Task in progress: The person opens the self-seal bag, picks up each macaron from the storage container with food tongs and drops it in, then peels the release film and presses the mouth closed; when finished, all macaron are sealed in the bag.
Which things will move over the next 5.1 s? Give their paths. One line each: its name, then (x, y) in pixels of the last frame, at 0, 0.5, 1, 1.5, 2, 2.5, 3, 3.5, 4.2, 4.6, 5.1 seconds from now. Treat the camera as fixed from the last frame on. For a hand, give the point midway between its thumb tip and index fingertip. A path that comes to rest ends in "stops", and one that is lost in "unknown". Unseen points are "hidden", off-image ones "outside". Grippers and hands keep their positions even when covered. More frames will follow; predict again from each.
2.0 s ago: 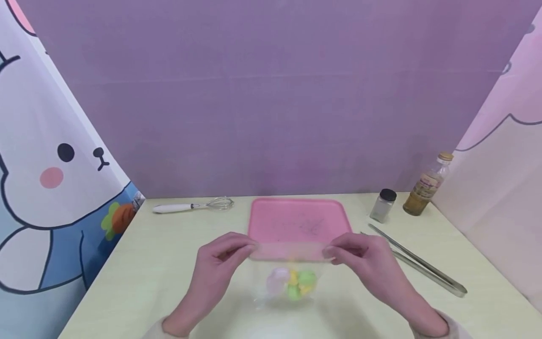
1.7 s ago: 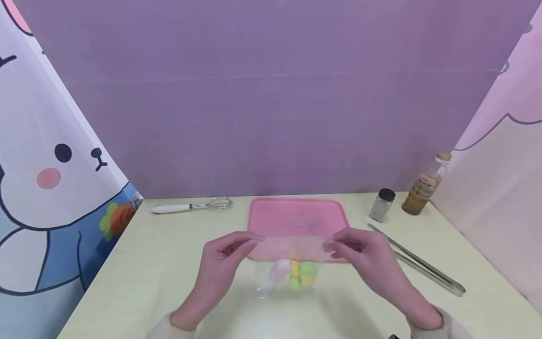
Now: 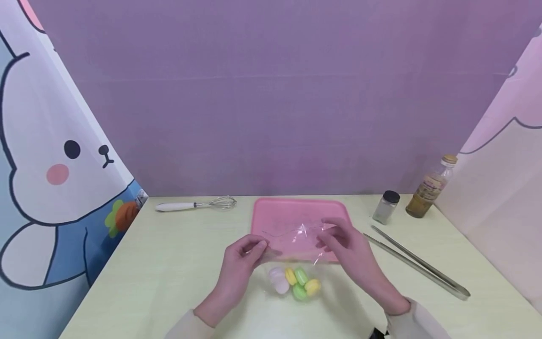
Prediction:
left hand: (265, 244) (268, 243) (269, 246) (272, 249) (273, 251) (275, 252) (275, 252) (277, 253) (277, 254) (274, 251) (270, 249)
right hand: (319, 228) (279, 240) (271, 239) (272, 237) (277, 240) (278, 242) (277, 245) (278, 243) (282, 235) (296, 229) (322, 217)

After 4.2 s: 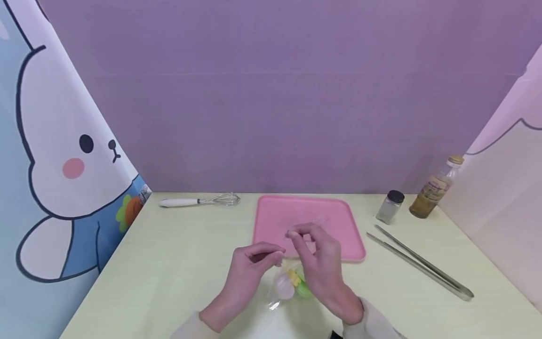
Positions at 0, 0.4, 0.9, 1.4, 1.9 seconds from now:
thin release film strip: hidden hidden (316, 234) (341, 227) (364, 229)
left hand: (282, 252) (279, 249) (275, 247) (272, 245) (270, 244)
right hand: (288, 234) (302, 228) (328, 216) (360, 205) (396, 202)

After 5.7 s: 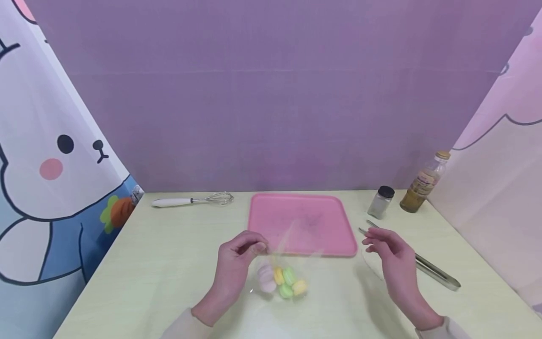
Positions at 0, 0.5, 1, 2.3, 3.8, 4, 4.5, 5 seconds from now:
left hand: (265, 243) (265, 243) (259, 239) (251, 245) (255, 256) stops
right hand: (369, 235) (319, 248) (318, 247) (325, 252) (321, 254) (322, 252) (296, 258) (299, 259)

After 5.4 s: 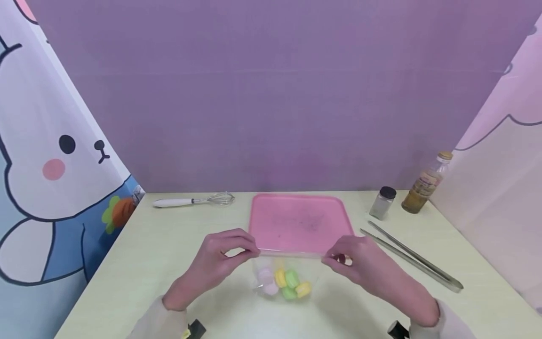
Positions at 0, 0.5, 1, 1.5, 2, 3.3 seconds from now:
clear self-seal bag of macarons: (287, 275) (291, 278) (288, 278) (286, 278) (280, 270) (221, 233)
left hand: (255, 257) (277, 266) (261, 262) (259, 263) (250, 258) (193, 221)
right hand: (323, 263) (319, 266) (320, 265) (308, 268) (302, 263) (244, 219)

